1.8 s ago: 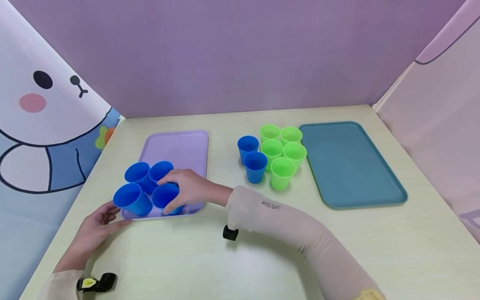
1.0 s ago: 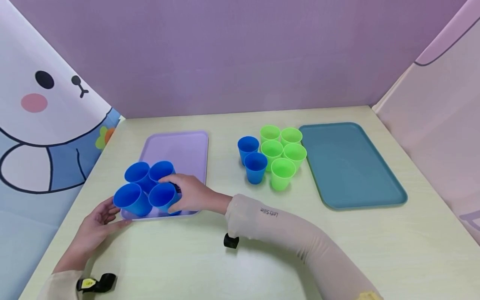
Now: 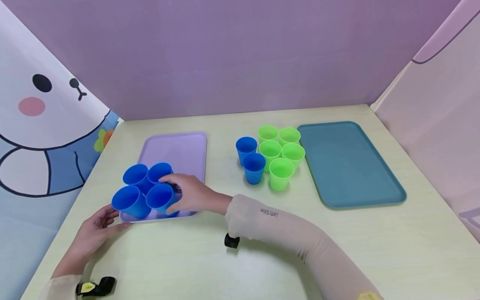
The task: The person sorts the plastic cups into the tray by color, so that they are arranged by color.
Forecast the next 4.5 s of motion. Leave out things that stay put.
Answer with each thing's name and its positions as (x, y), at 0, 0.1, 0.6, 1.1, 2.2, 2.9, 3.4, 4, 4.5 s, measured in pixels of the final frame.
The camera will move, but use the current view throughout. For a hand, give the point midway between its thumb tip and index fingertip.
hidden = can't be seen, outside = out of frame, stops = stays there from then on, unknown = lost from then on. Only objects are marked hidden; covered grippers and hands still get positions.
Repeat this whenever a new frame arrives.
right hand: (159, 196) (162, 195) (179, 181) (196, 166) (233, 137) (239, 139) (238, 142) (236, 141) (231, 139)

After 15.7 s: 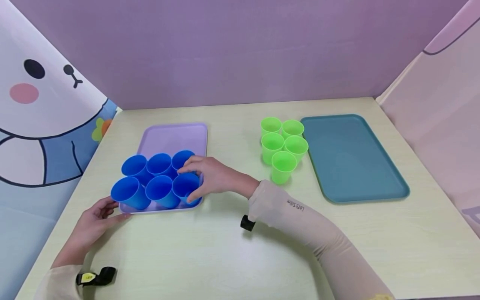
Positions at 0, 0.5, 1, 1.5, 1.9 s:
left hand: (123, 204) (123, 204) (110, 195) (107, 168) (141, 146)
right hand: (180, 187) (186, 185) (211, 170) (262, 153) (300, 146)

